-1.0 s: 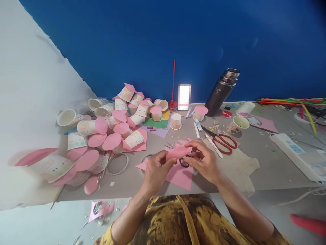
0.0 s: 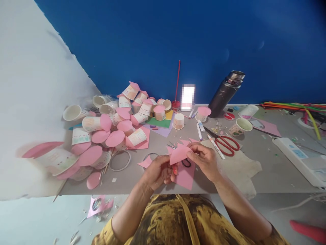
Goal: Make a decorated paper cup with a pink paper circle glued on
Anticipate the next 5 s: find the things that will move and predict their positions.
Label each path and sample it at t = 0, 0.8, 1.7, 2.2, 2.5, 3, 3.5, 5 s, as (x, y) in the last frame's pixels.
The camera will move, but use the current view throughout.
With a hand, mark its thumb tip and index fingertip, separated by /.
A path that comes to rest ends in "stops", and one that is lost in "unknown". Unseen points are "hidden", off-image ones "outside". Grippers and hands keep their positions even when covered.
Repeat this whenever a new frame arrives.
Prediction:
pink paper circle: (180, 154) (163, 148) (163, 145) (169, 146) (169, 146) (168, 146) (168, 146) (167, 148)
small black-handled scissors: (184, 160) (182, 154) (186, 165) (182, 166) (180, 165) (180, 165) stops
left hand: (175, 157)/(177, 166) (164, 151)/(162, 150) (163, 146)/(159, 146) (166, 148)/(163, 145) (166, 148)/(163, 146) (165, 147)/(161, 147) (166, 148)/(162, 147) (167, 149)/(163, 147)
right hand: (187, 152)/(189, 157) (189, 158)/(188, 157) (188, 180)/(187, 180) (183, 180)/(190, 181) (180, 178)/(191, 180) (179, 177)/(189, 184) stops

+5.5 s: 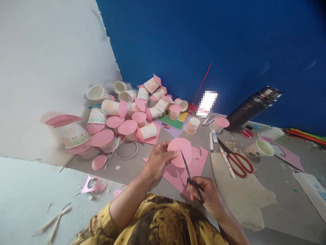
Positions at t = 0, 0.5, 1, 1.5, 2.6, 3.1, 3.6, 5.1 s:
pink paper circle: (180, 152) (180, 153) (174, 148) (179, 149) (184, 158) (185, 160) (184, 157) (183, 165)
small black-handled scissors: (188, 174) (189, 174) (197, 172) (192, 163) hidden hidden hidden hidden
left hand: (181, 152)/(175, 149) (182, 153)/(176, 149) (176, 148)/(170, 145) (178, 150)/(170, 149) (185, 162)/(179, 153) (185, 162)/(181, 153) (183, 159)/(175, 151) (184, 164)/(180, 161)
right hand: (185, 185)/(191, 197) (185, 186)/(190, 195) (193, 181)/(203, 189) (197, 171)/(200, 170) (190, 161)/(191, 166) (189, 164)/(189, 170) (186, 162)/(187, 169) (186, 172)/(192, 174)

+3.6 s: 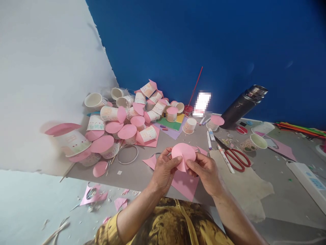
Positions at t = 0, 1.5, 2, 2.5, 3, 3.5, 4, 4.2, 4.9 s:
pink paper circle: (184, 156) (184, 163) (181, 157) (180, 165) (182, 168) (182, 170) (182, 168) (182, 168) (182, 173)
left hand: (183, 157)/(176, 151) (185, 162)/(180, 160) (181, 157)/(174, 158) (182, 158)/(174, 159) (183, 160)/(175, 162) (185, 160)/(181, 164) (180, 160)/(178, 161) (183, 160)/(180, 161) (183, 161)/(179, 164)
right hand: (186, 160)/(188, 167) (187, 169)/(193, 172) (184, 167)/(188, 168) (188, 167)/(193, 171) (190, 164)/(194, 170) (192, 165)/(194, 171) (192, 162)/(192, 167) (191, 163)/(191, 168) (190, 166)/(192, 172)

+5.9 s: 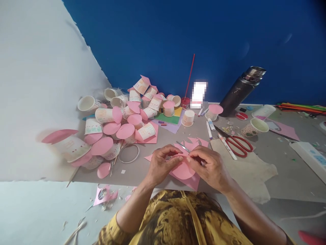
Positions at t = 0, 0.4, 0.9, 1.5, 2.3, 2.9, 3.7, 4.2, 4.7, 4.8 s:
pink paper circle: (182, 167) (183, 168) (184, 172) (185, 166) (187, 162) (190, 152) (178, 136) (176, 136) (162, 127) (158, 127)
left hand: (184, 157)/(181, 157) (183, 157)/(179, 161) (186, 161)/(181, 166) (187, 158)/(183, 160) (190, 156)/(187, 161) (196, 148)/(188, 153) (179, 132)/(174, 138) (177, 132)/(172, 139) (163, 124)/(160, 125) (159, 124)/(157, 125)
right hand: (189, 157)/(190, 162) (190, 158)/(191, 163) (188, 163)/(190, 166) (191, 157)/(191, 161) (191, 151)/(191, 141) (192, 146)/(191, 136) (223, 136)/(222, 140) (226, 145)/(229, 149) (225, 149)/(226, 148) (225, 148)/(226, 147)

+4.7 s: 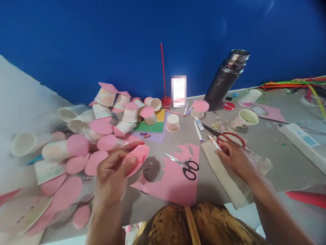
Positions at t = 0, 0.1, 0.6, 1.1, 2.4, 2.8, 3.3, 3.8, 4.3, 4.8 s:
pink paper circle: (136, 159) (129, 162) (133, 170) (140, 172) (167, 181) (171, 183) (173, 190) (174, 201) (178, 207) (176, 195)
white glue stick with blue label: (199, 124) (199, 124) (199, 124) (199, 124) (186, 166) (183, 169) (184, 176) (189, 179) (188, 178) (197, 170)
left hand: (136, 155)/(134, 156) (131, 158)/(128, 159) (133, 166)/(132, 171) (141, 166)/(139, 174) (167, 175)/(167, 179) (167, 174)/(168, 177) (170, 179)/(173, 182) (172, 189)/(178, 190) (177, 194)/(180, 194) (172, 181)/(173, 184)
right hand: (217, 150)/(219, 148) (217, 150)/(219, 148) (196, 165)/(198, 169) (213, 140)/(212, 143) (194, 168)/(188, 166) (188, 173)/(185, 167) (188, 178)/(184, 174) (194, 181)/(189, 177) (195, 182)/(190, 178) (184, 180)/(185, 168)

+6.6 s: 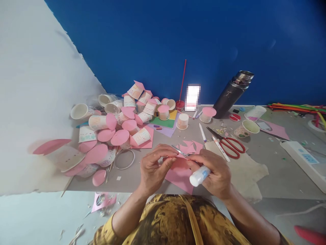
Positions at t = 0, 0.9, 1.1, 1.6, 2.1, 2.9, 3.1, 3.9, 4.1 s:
pink paper circle: (178, 160) (180, 173) (181, 174) (179, 175) (182, 178) (177, 176) (177, 164) (176, 154) (174, 150)
white glue stick with blue label: (200, 176) (200, 199) (201, 200) (199, 203) (198, 205) (198, 189) (194, 190) (185, 181) (184, 186)
left hand: (177, 158)/(178, 156) (176, 173)/(184, 171) (177, 175)/(184, 173) (188, 188)/(184, 171) (180, 180)/(189, 180) (175, 165)/(182, 165) (171, 164)/(180, 163) (176, 169)/(175, 156) (175, 160)/(175, 160)
right hand: (189, 162)/(187, 161) (191, 173)/(187, 168) (191, 173)/(187, 168) (192, 177)/(187, 170) (191, 179)/(185, 173) (188, 168)/(186, 169) (186, 168)/(185, 165) (183, 162)/(180, 160) (179, 167)/(177, 164)

